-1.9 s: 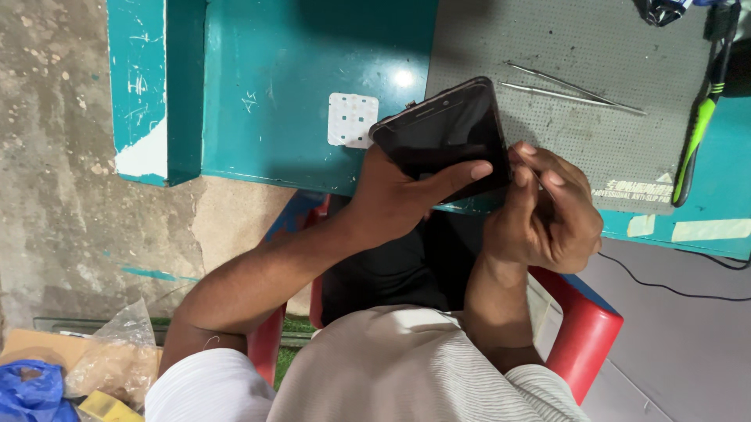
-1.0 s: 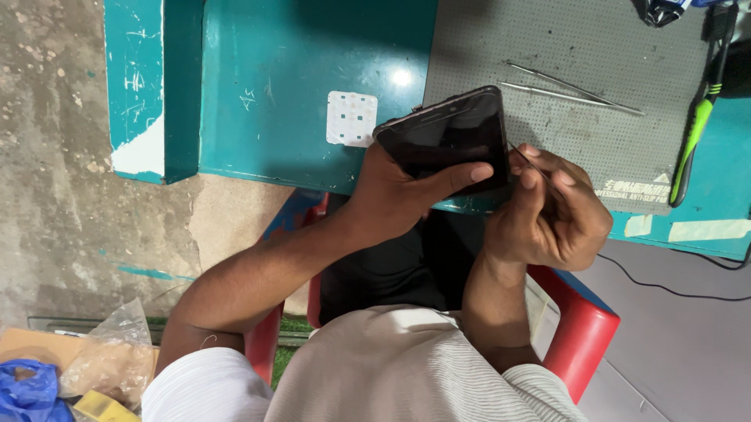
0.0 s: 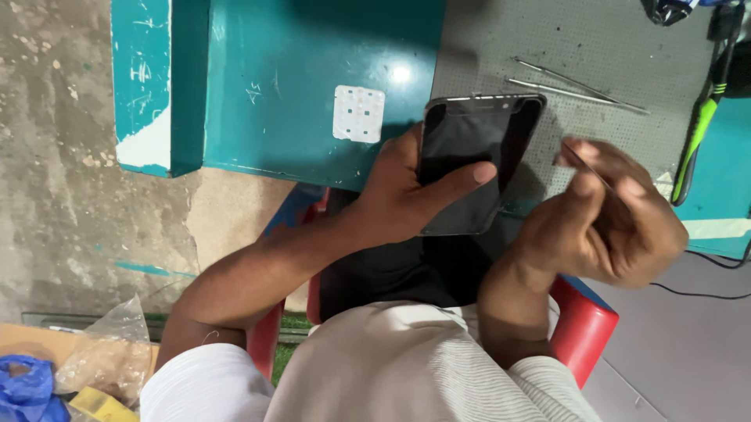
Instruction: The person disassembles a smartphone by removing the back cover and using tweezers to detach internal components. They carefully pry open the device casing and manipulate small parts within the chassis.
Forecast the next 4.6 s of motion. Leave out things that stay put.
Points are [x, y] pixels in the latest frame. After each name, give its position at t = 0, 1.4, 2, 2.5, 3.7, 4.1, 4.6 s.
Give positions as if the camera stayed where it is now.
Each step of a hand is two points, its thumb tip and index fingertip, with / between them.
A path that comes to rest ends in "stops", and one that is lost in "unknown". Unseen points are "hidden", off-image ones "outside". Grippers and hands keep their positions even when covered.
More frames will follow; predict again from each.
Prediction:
black smartphone: [472, 161] [475, 159] [480, 162] [481, 164] [482, 172] [480, 175] [476, 176]
thin metal pry blade: [587, 166] [556, 133] [544, 152] [576, 140] [555, 167] [562, 167] [566, 161]
left hand: [483, 175]/[473, 159] [481, 175]/[474, 157] [483, 182]/[479, 161] [479, 186]/[475, 167] [480, 191]/[479, 180] [480, 195]/[471, 191] [476, 195]/[470, 186]
right hand: [589, 174]/[625, 182] [567, 124]/[573, 143] [543, 139]/[552, 161] [574, 117]/[598, 133] [545, 151]/[567, 183] [549, 150]/[580, 188] [554, 162]/[594, 177]

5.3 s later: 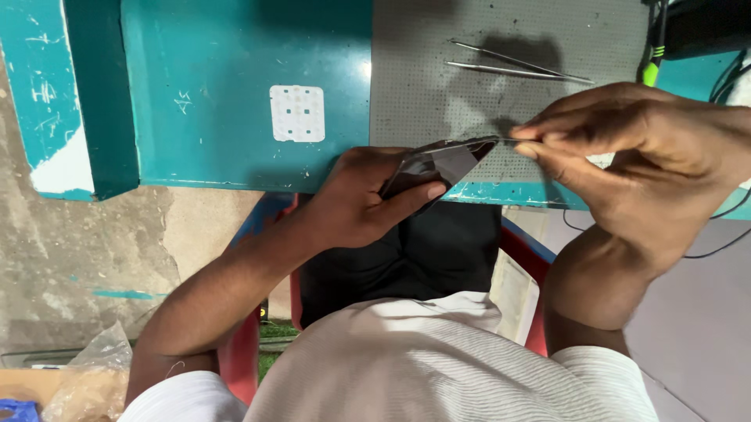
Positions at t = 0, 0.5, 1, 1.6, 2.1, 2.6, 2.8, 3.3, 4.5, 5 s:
black smartphone: [437, 171] [436, 172] [436, 173] [428, 173] [430, 175] [427, 178] [424, 177] [417, 179] [421, 187] [422, 184]
thin metal pry blade: [523, 141] [526, 140] [521, 147] [514, 122] [544, 116] [521, 121] [516, 116] [509, 113] [518, 122] [521, 125]
left hand: [436, 191]/[427, 184] [435, 193]/[423, 187] [437, 196]/[430, 185] [439, 181]/[447, 161] [439, 183]/[447, 157] [438, 183]/[444, 160] [436, 177]/[445, 154] [435, 164]/[452, 135] [440, 173]/[457, 152] [443, 172]/[458, 152]
right hand: [539, 143]/[562, 131] [535, 135]/[562, 127] [535, 136]/[561, 131] [531, 110]/[555, 108] [553, 110]/[548, 111] [537, 102]/[546, 103] [537, 102]/[541, 106] [524, 108]/[524, 109] [522, 114]/[521, 120] [525, 119]/[522, 121]

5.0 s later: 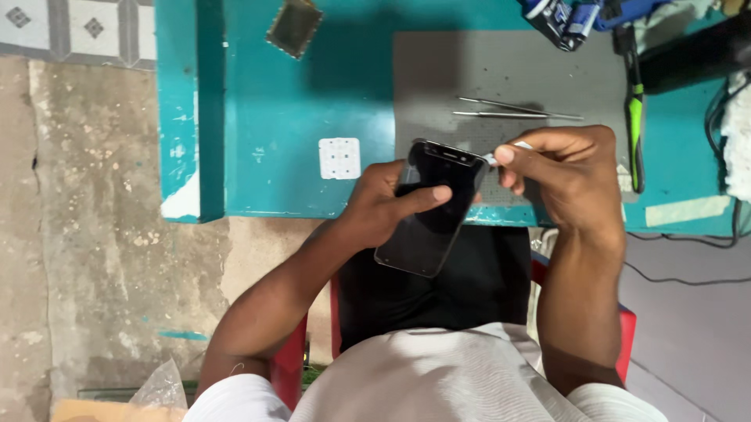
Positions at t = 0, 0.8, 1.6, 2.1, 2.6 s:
black smartphone: [431, 207] [422, 212] [403, 198] stops
thin metal pry blade: [502, 154] [492, 148] [454, 120] stops
black plastic bottle: [702, 52] [702, 52] [702, 52] [686, 68] [729, 84]
left hand: [445, 194]/[457, 180] [430, 184]/[446, 177] [389, 145]/[426, 150] stops
right hand: [504, 149]/[503, 151] [494, 146]/[492, 150] [641, 125]/[674, 115] [603, 100]/[660, 61] [630, 109]/[704, 81]

